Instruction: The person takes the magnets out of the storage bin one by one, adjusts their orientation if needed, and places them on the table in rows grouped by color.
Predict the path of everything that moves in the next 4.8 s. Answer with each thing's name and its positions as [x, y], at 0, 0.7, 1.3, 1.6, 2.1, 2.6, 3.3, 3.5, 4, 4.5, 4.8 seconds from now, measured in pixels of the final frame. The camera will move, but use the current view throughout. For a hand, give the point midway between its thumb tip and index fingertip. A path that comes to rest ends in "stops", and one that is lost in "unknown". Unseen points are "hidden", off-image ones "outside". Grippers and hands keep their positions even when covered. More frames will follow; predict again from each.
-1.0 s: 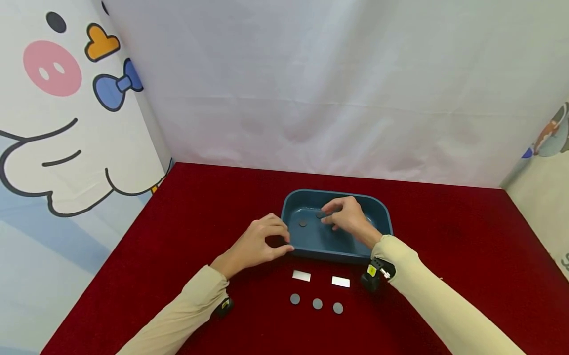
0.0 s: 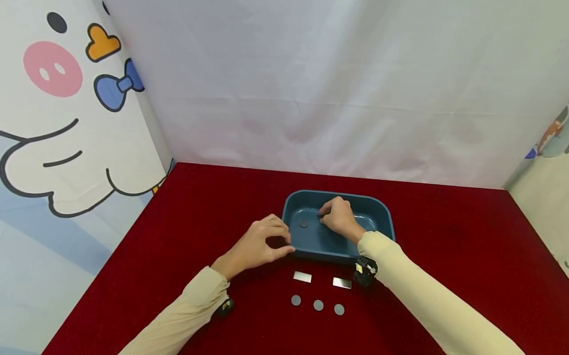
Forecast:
round dark gray magnet: [320, 215] [320, 221] [323, 224] [327, 222] [335, 222] [340, 223] [348, 228] [351, 231] [357, 238] [362, 244] [365, 249]
right hand: [314, 214] [315, 221] [316, 222] [321, 220] [328, 219] [333, 220] [342, 224] [344, 226] [350, 232] [354, 238] [356, 244]

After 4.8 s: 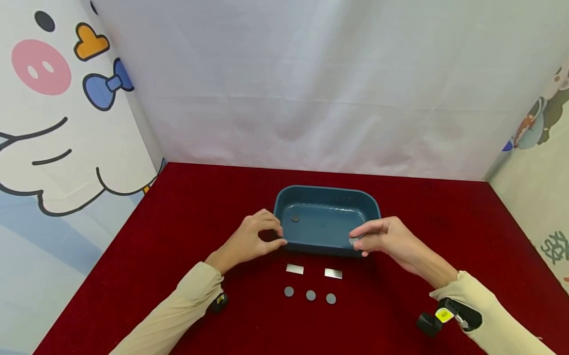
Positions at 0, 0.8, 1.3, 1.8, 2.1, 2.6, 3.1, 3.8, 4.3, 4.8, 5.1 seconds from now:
round dark gray magnet: [353, 240] [357, 253] [360, 267] [362, 284] [363, 290] [361, 297] [358, 302] stops
right hand: [345, 236] [349, 247] [353, 260] [355, 276] [356, 283] [352, 289] [348, 296] [349, 298] [349, 282] [347, 257] [343, 244]

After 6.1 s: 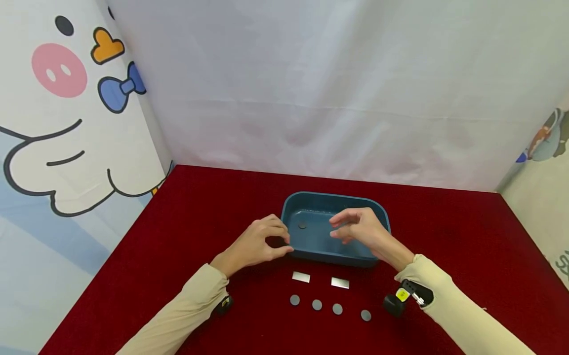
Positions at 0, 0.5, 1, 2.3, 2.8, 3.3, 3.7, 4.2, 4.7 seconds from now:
round dark gray magnet: [302, 226] [302, 226] [302, 226] [303, 224] [310, 222] [325, 220] [335, 222] [346, 228] [360, 240]
right hand: [324, 224] [313, 221] [302, 219] [299, 221] [305, 219] [319, 218] [327, 219] [338, 224] [351, 236]

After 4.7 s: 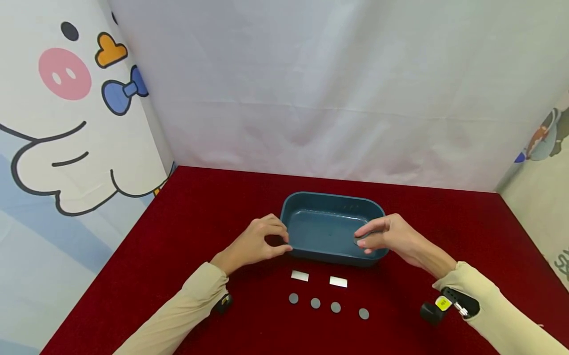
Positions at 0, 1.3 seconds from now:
round dark gray magnet: [357, 239] [384, 275]
right hand: [349, 235] [374, 267]

